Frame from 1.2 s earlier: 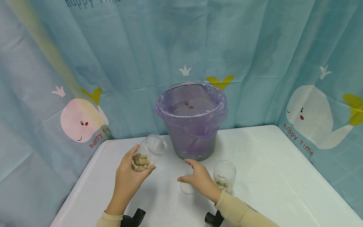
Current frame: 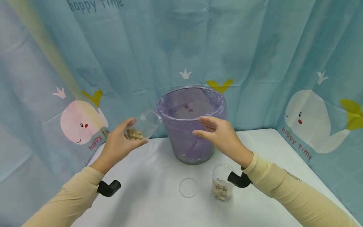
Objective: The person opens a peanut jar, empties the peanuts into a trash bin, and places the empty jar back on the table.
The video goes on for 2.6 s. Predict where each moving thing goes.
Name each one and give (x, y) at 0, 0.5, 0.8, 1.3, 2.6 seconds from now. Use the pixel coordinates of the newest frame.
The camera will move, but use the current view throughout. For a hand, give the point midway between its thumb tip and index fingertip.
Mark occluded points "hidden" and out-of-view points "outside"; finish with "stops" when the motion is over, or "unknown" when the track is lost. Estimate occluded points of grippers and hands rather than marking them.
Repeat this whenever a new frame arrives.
clear plastic jar: (144, 127) (143, 116) (145, 107) (148, 103) (153, 98)
left hand: (136, 130) (135, 119) (139, 112) (140, 108) (144, 100)
right hand: (193, 126) (205, 104) (215, 92) (220, 90) (218, 92)

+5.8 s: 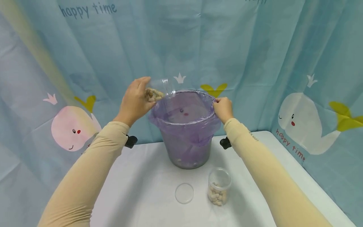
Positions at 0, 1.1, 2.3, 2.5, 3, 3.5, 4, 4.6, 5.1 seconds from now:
clear plastic jar: (158, 89) (156, 100) (157, 98) (155, 94) (159, 98) (157, 94) (157, 96) (157, 95) (159, 98)

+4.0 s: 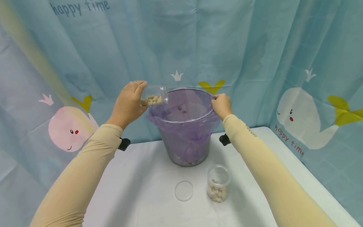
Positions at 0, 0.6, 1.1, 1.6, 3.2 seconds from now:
clear plastic jar: (153, 95) (153, 94) (156, 97) (153, 85) (157, 95)

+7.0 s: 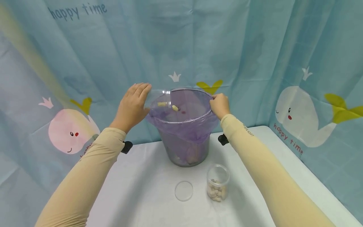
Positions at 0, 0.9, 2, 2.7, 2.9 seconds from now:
clear plastic jar: (157, 99) (157, 99) (156, 92) (158, 92) (159, 97)

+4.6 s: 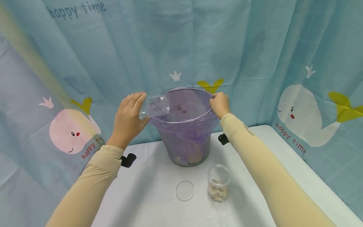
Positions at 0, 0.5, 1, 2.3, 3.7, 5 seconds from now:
clear plastic jar: (154, 105) (152, 110) (148, 122) (148, 146) (141, 169) (153, 175)
left hand: (141, 105) (139, 110) (135, 123) (138, 148) (138, 173) (151, 181)

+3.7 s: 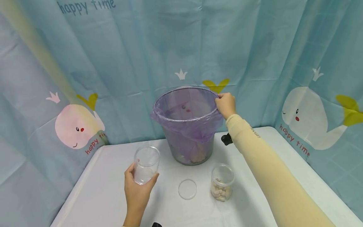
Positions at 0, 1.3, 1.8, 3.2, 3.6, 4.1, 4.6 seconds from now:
clear plastic jar: (146, 166) (156, 173) (158, 175) (159, 179) stops
left hand: (142, 170) (155, 179) (156, 182) (157, 185) stops

